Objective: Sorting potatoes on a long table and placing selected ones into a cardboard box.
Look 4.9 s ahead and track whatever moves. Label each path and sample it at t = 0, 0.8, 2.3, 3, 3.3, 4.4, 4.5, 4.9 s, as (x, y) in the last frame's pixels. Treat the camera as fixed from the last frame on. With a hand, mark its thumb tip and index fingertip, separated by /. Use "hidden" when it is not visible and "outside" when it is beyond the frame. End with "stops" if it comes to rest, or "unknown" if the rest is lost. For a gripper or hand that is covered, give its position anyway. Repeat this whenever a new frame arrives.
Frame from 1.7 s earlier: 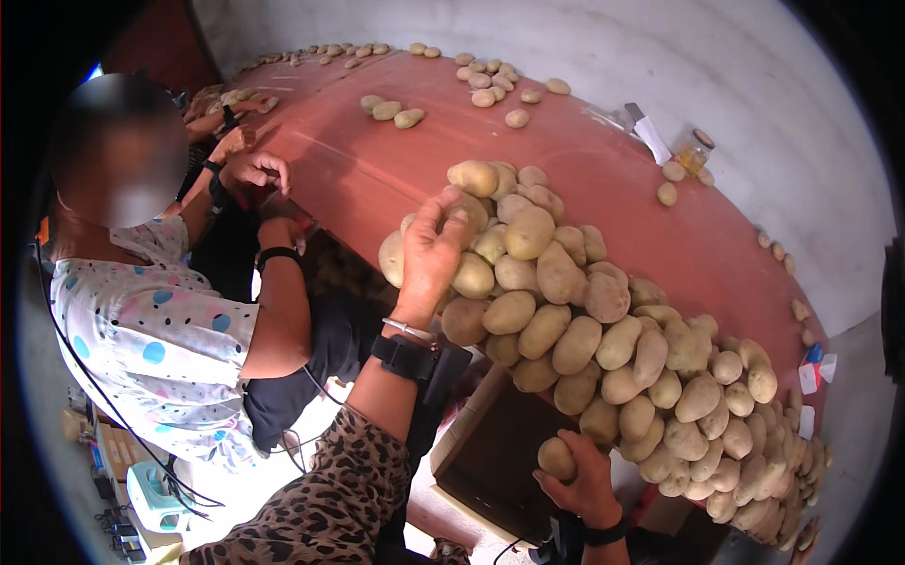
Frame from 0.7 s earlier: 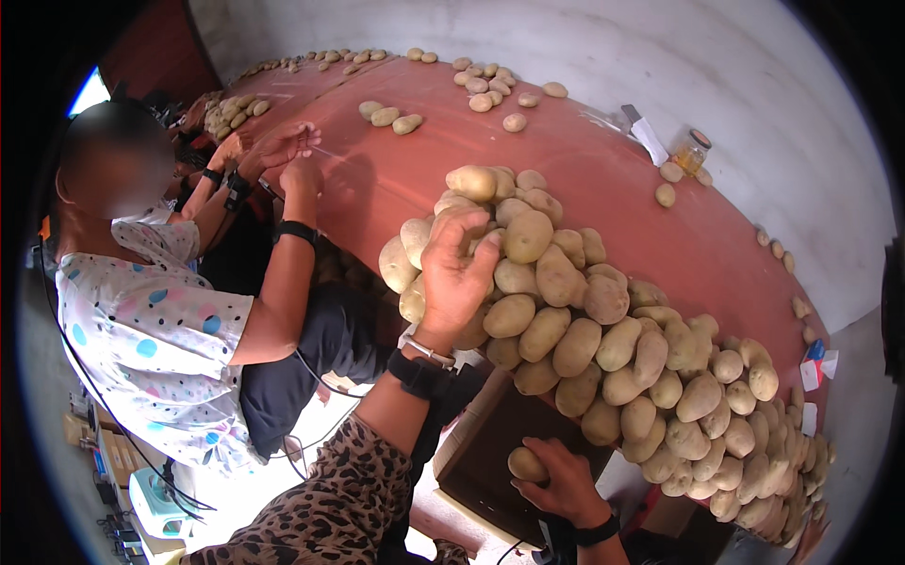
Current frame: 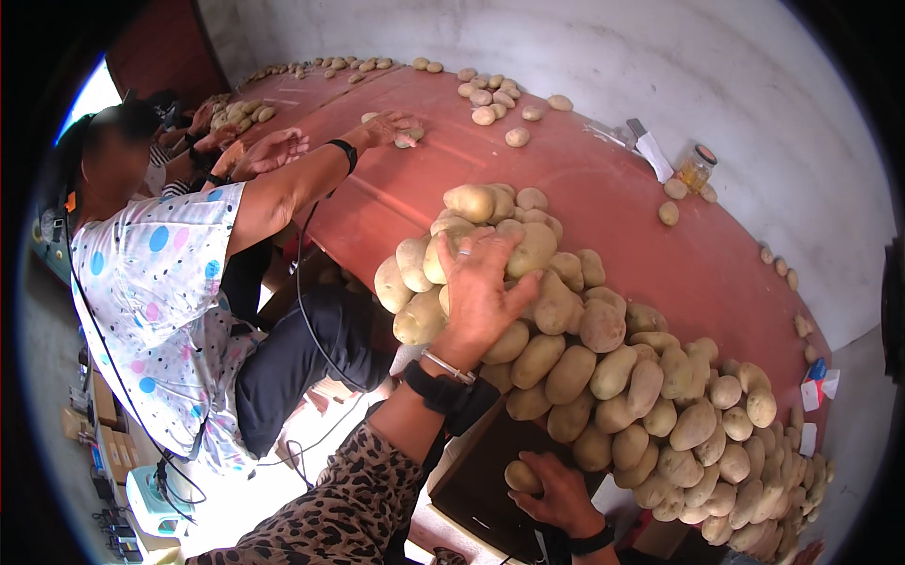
oval tan potato: (519, 480) (518, 481) (567, 488) (552, 474) (541, 468) (536, 470) (530, 471) (523, 467)
smooth yellow potato: (530, 249) (493, 231) stops
left hand: (532, 277)/(518, 232) (505, 255)/(494, 233) (558, 512)/(594, 483) (539, 494)/(580, 463) (532, 490)/(558, 456) (519, 490)/(547, 460) (516, 489)/(541, 461) (503, 476)/(531, 456)

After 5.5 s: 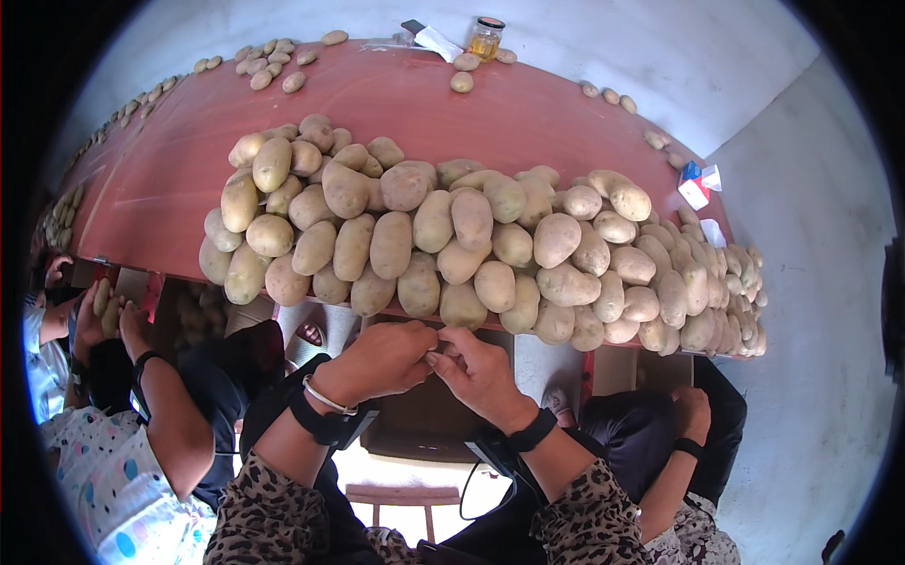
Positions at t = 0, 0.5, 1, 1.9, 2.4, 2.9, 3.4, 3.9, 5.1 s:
egg-shaped pale potato: (556, 240) (556, 240) (556, 240) (552, 239) (558, 239) (445, 333) (428, 320) hidden hidden
oblong pinkish potato: (471, 219) (471, 219) (471, 219) (471, 219) (471, 219) (471, 219) (479, 217) (514, 251) (455, 334)
left hand: (423, 366)/(426, 348) (426, 362)/(432, 342) (433, 356)/(439, 334) (462, 337)/(463, 323) (469, 339)/(464, 326) (460, 300)/(474, 289) (428, 273)/(454, 289) (454, 382)/(448, 374) (465, 298)/(486, 324)
right hand: (428, 360)/(440, 338) (429, 357)/(441, 329) (435, 352)/(445, 320) (550, 258)/(573, 230) (551, 251)/(577, 216) (501, 258)/(514, 224) (484, 240)/(500, 207) (558, 237)/(543, 209) (514, 296)/(501, 265)

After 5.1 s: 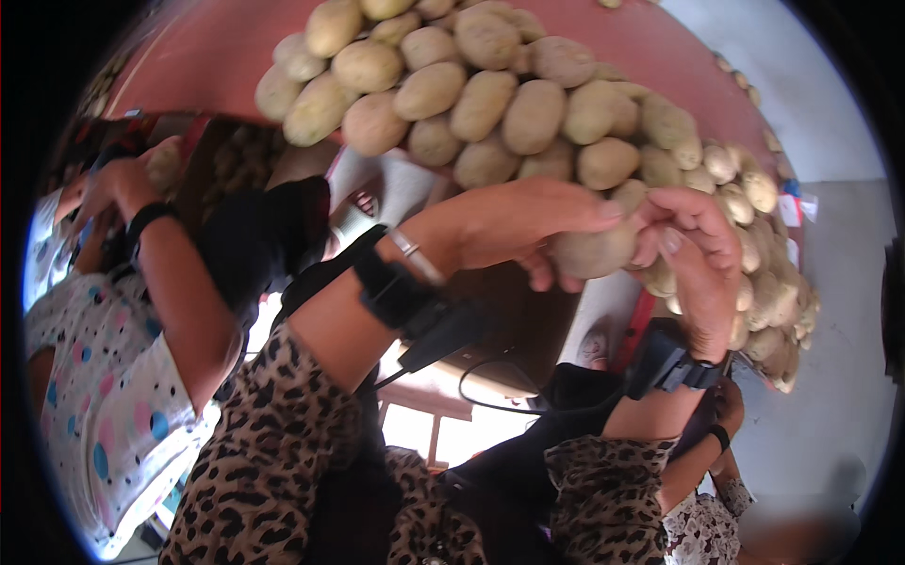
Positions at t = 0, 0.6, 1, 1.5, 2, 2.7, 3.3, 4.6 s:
oblong pinkish potato: (593, 249) (480, 303) hidden hidden hidden hidden hidden hidden
long tapered potato: hidden (677, 239) (677, 239) (669, 233) (672, 224) (520, 289) hidden hidden
rounded tan potato: hidden (707, 215) (707, 215) (707, 215) (707, 215) (707, 215) (708, 222) (539, 310)
left hand: (616, 211)/(611, 248) (489, 309)/(504, 283) (504, 301)/(520, 272) (539, 301)/(551, 271) (565, 299)/(586, 256) (516, 318)/(542, 281) (489, 290)/(502, 284) (524, 332)/(556, 296)
right hand: (665, 232)/(657, 191) (758, 239)/(755, 234) (733, 241)/(740, 234) (666, 255)/(686, 213) (668, 251)/(695, 208) (693, 228)/(721, 217) (691, 227)/(723, 212) (655, 223)/(668, 203)

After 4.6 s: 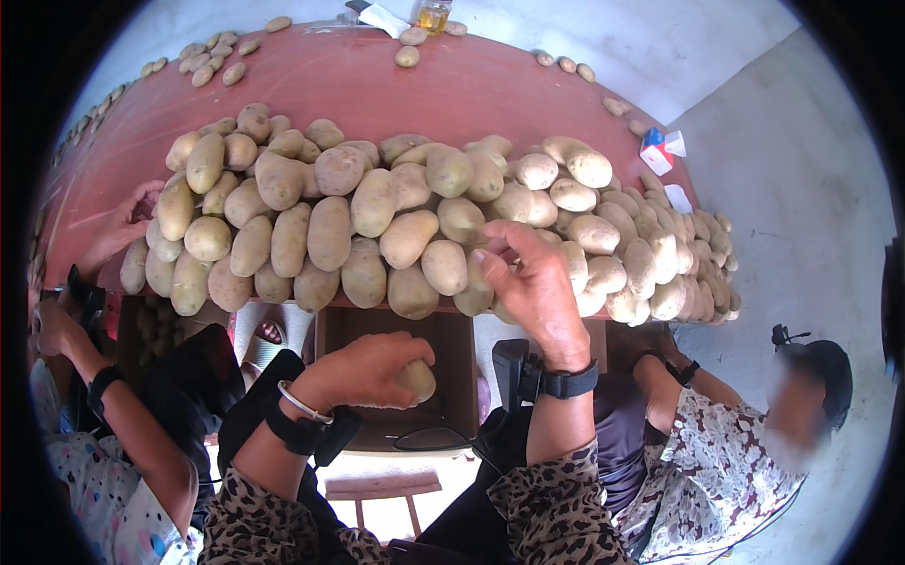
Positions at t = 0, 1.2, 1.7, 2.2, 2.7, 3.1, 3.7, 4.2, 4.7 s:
rounded tan potato: (416, 380) (390, 378) (379, 368) (378, 372) hidden hidden hidden hidden hidden
dusty brown potato: hidden (559, 246) (457, 321) (471, 292) (483, 274) (483, 253) hidden hidden hidden
round yellowish potato: (461, 220) (461, 220) (461, 220) (461, 220) (461, 220) (461, 220) (463, 220) (411, 305) (400, 337)
left hand: (413, 401)/(430, 361) (375, 390)/(395, 363) (364, 380)/(386, 350) (363, 383)/(383, 352) (376, 380)/(385, 359) (401, 382)/(406, 357) (439, 350)/(429, 349) (388, 264)/(425, 274) (405, 292)/(415, 301)
right hand: (480, 262)/(488, 237) (562, 266)/(572, 223) (469, 336)/(442, 294) (467, 303)/(467, 268) (479, 295)/(482, 259) (490, 259)/(499, 236) (462, 234)/(485, 203) (480, 237)/(488, 209) (476, 235)/(490, 218)

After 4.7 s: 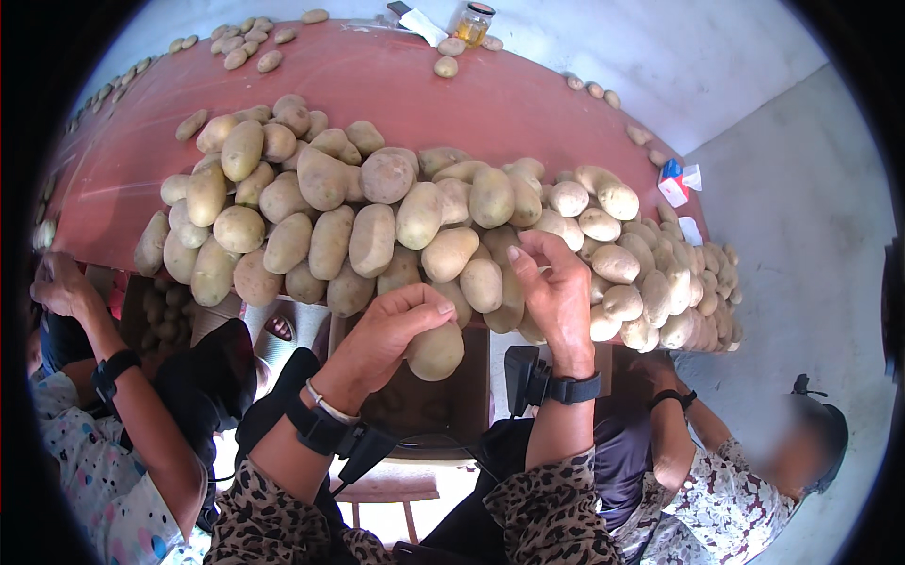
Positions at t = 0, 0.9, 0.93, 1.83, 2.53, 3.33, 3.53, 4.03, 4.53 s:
round yellowish potato: (434, 349) (428, 339) (429, 339) (426, 363) (409, 376) (407, 357) (424, 365) hidden hidden
pale yellow potato: (618, 199) (616, 197) (618, 197) (474, 323) (459, 356) hidden hidden hidden hidden
left hand: (442, 305)/(449, 314) (445, 287)/(448, 301) (446, 288)/(450, 302) (473, 323)/(483, 297) (457, 345)/(461, 331) (448, 316)/(434, 321) (451, 328)/(433, 325) (443, 326)/(432, 326) (447, 301)/(440, 303)
right hand: (512, 254)/(525, 239) (614, 207)/(637, 183) (613, 206)/(637, 180) (490, 318)/(493, 287) (460, 369)/(458, 317) (438, 384)/(436, 346) (435, 376)/(431, 333) (430, 379)/(432, 358) (479, 337)/(474, 311)

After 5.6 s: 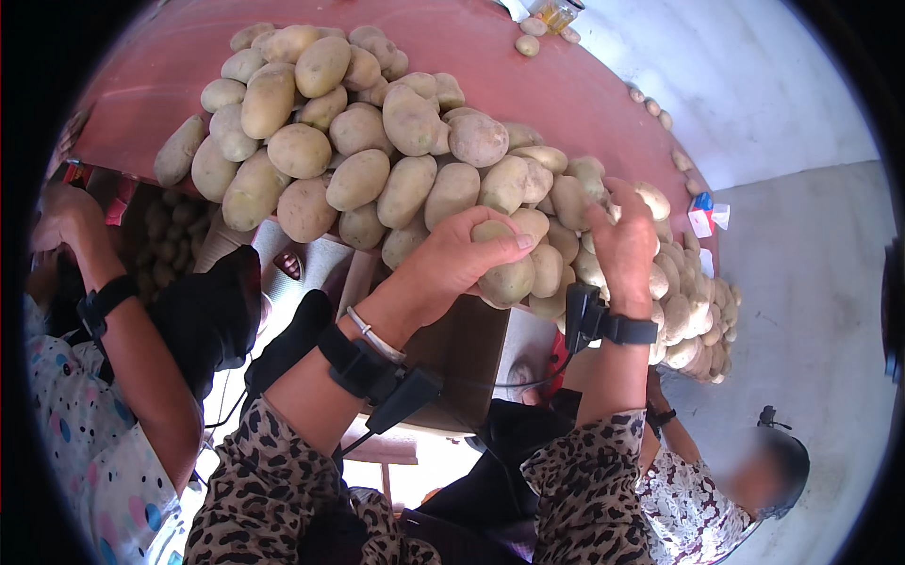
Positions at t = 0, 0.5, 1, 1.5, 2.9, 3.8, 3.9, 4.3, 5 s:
round yellowish potato: (506, 278) (495, 288) (449, 332) (415, 372) hidden hidden hidden hidden hidden
oblong pale potato: (611, 212) (627, 265) (489, 349) (463, 360) hidden hidden hidden hidden hidden
left hand: (527, 237)/(526, 237) (523, 237)/(522, 250) (498, 309)/(479, 312) (457, 378)/(439, 352) (475, 346)/(469, 327) (509, 272)/(500, 279) (509, 271)/(500, 278) (514, 275)/(504, 272) (390, 150)/(385, 143)
right hand: (588, 205)/(610, 181) (651, 275)/(632, 219) (476, 359)/(478, 327) (454, 372)/(450, 343) (430, 392)/(423, 366) (491, 390)/(471, 359) (520, 377)/(496, 347) (461, 381)/(453, 362) (448, 370)/(455, 346)

